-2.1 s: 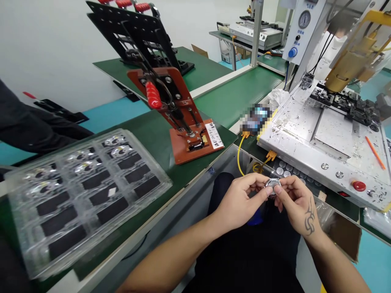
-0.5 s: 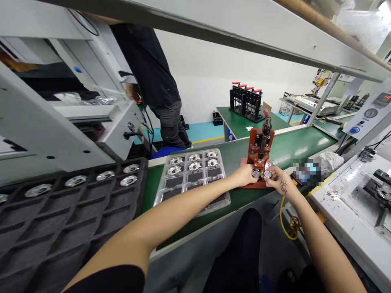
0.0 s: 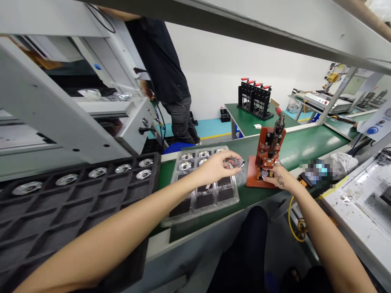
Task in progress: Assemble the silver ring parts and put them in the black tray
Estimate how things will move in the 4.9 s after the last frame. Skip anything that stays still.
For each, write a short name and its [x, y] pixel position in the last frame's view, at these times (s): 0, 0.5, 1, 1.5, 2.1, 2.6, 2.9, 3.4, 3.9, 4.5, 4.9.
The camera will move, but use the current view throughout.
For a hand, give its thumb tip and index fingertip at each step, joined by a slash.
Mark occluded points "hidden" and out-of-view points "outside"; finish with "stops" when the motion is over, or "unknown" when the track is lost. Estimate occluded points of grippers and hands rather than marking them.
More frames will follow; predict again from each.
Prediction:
silver ring watch case: [235, 163] [233, 178] [242, 192] [244, 206] [106, 182] [115, 183] [115, 183] [115, 183] hidden hidden hidden
silver ring watch case: [222, 160] [222, 160] [222, 160] [222, 160] [222, 160] [222, 160] [223, 159] [260, 168] outside outside outside
red-handled toggle press lever: [279, 112] [289, 109] [278, 146] [281, 148] stops
left hand: [240, 170]/[240, 162] [232, 187]/[236, 175] [240, 201]/[245, 187] [244, 218]/[249, 200] [123, 178]/[119, 178] [209, 159]/[209, 159] [224, 161]/[222, 156] [254, 170]/[255, 170] [387, 256]/outside outside outside
right hand: [262, 180]/[266, 177] [308, 91]/[277, 101] [283, 161]/[271, 153] [249, 202]/[246, 201] [257, 220]/[255, 211] [266, 223]/[265, 217] [293, 238]/[289, 231] [323, 250]/[309, 245] [373, 258]/[372, 238] outside outside

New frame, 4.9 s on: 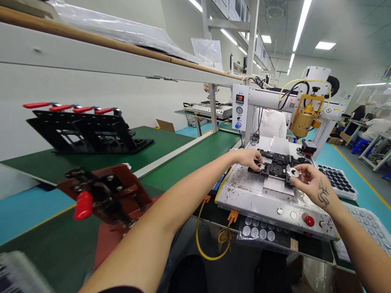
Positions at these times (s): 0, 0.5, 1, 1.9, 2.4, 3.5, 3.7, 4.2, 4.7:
silver ring watch case: [294, 172] [260, 166] [260, 165] [264, 153] stops
silver ring watch case: [260, 164] [246, 153] [234, 165] [239, 227] [266, 250] [267, 244] [257, 253] [244, 262] [243, 263]
small round silver disc: hidden hidden hidden hidden hidden [292, 254] [283, 258] [276, 265] [272, 277]
left hand: [259, 171]/[261, 165] [249, 160]/[250, 151] [236, 173]/[238, 162] [238, 241]/[239, 221] [266, 263]/[272, 247] [269, 258]/[269, 238] [260, 274]/[260, 246] [252, 285]/[253, 255] [253, 288]/[252, 256]
right hand: [290, 178]/[294, 172] [259, 169]/[261, 166] [259, 166]/[262, 166] [330, 221]/[340, 224] [281, 239]/[274, 235] [292, 251]/[290, 248] [283, 256]/[280, 250] [275, 263]/[272, 253] [272, 275]/[266, 253]

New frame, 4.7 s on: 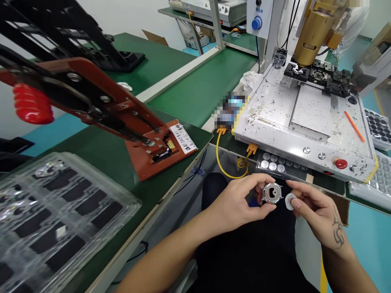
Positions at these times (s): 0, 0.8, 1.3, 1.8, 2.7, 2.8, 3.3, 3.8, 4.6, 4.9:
small round silver disc: [291, 201] [285, 211] [285, 211] [284, 210] [295, 195] [295, 195] [291, 194] [287, 193] [289, 194] [292, 195]
left hand: [273, 206]/[274, 184] [276, 210]/[275, 187] [276, 211]/[276, 188] [275, 211]/[275, 186] [273, 208]/[274, 186] [273, 208]/[274, 186] [275, 208]/[275, 185] [265, 188]/[270, 179] [271, 204]/[269, 179] [273, 207]/[271, 179]
right hand: [291, 200]/[286, 183] [287, 209]/[281, 188] [287, 209]/[281, 188] [287, 209]/[281, 188] [295, 194]/[294, 188] [295, 194]/[294, 188] [293, 191]/[294, 190] [290, 189]/[291, 194] [294, 191]/[296, 199] [296, 191]/[297, 198]

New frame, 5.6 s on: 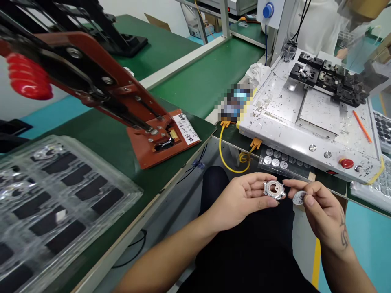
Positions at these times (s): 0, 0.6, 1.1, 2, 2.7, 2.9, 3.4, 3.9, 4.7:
silver ring watch case: [275, 190] [275, 190] [271, 185] [274, 188] [270, 187] [270, 187] [270, 188] [270, 187] [269, 178]
small round silver disc: [299, 198] [299, 198] [290, 186] [297, 194] [276, 187] [272, 188] [270, 190] [271, 189] [269, 178]
left hand: [281, 206]/[277, 181] [282, 206]/[276, 182] [271, 181]/[274, 173] [278, 202]/[275, 181] [271, 187]/[274, 176] [271, 189]/[274, 176] [271, 190]/[276, 177] [271, 192]/[277, 179] [266, 187]/[266, 159]
right hand: [305, 194]/[305, 201] [306, 195]/[305, 202] [294, 183]/[294, 192] [304, 191]/[302, 198] [281, 184]/[282, 192] [276, 184]/[278, 192] [275, 185]/[278, 193] [275, 186]/[278, 193] [270, 182]/[271, 182]

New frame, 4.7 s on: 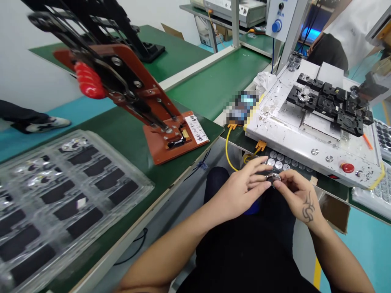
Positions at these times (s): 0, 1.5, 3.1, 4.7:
silver ring watch case: [177, 142] [177, 142] [124, 145] hidden
silver ring watch case: [273, 177] [247, 175] [179, 136] [173, 141]
small round silver disc: [273, 177] [247, 175] [179, 136] hidden
left hand: [270, 186]/[270, 160] [250, 180]/[247, 179] [139, 151]/[137, 143] outside
right hand: [274, 181]/[274, 182] [252, 185]/[240, 169] [176, 142]/[175, 134] [165, 162]/[143, 138]

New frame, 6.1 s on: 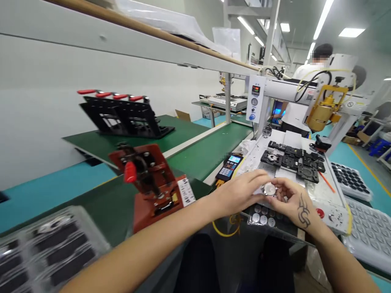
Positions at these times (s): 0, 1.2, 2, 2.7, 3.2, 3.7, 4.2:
silver ring watch case: [274, 157] [262, 142] [248, 165] [257, 231] [266, 231] [270, 227] [264, 229]
silver ring watch case: [269, 190] [272, 157] [277, 144] stops
left hand: [263, 195]/[271, 180] [264, 150]/[265, 142] [250, 176]/[250, 161] [258, 243]/[260, 225] [266, 246]/[270, 233] [270, 241]/[272, 228] [268, 245]/[265, 225]
right hand: [266, 197]/[268, 185] [271, 160]/[273, 157] [284, 154]/[281, 152] [300, 227]/[298, 226] [275, 230]/[271, 223] [290, 243]/[288, 246] [282, 235]/[284, 235]

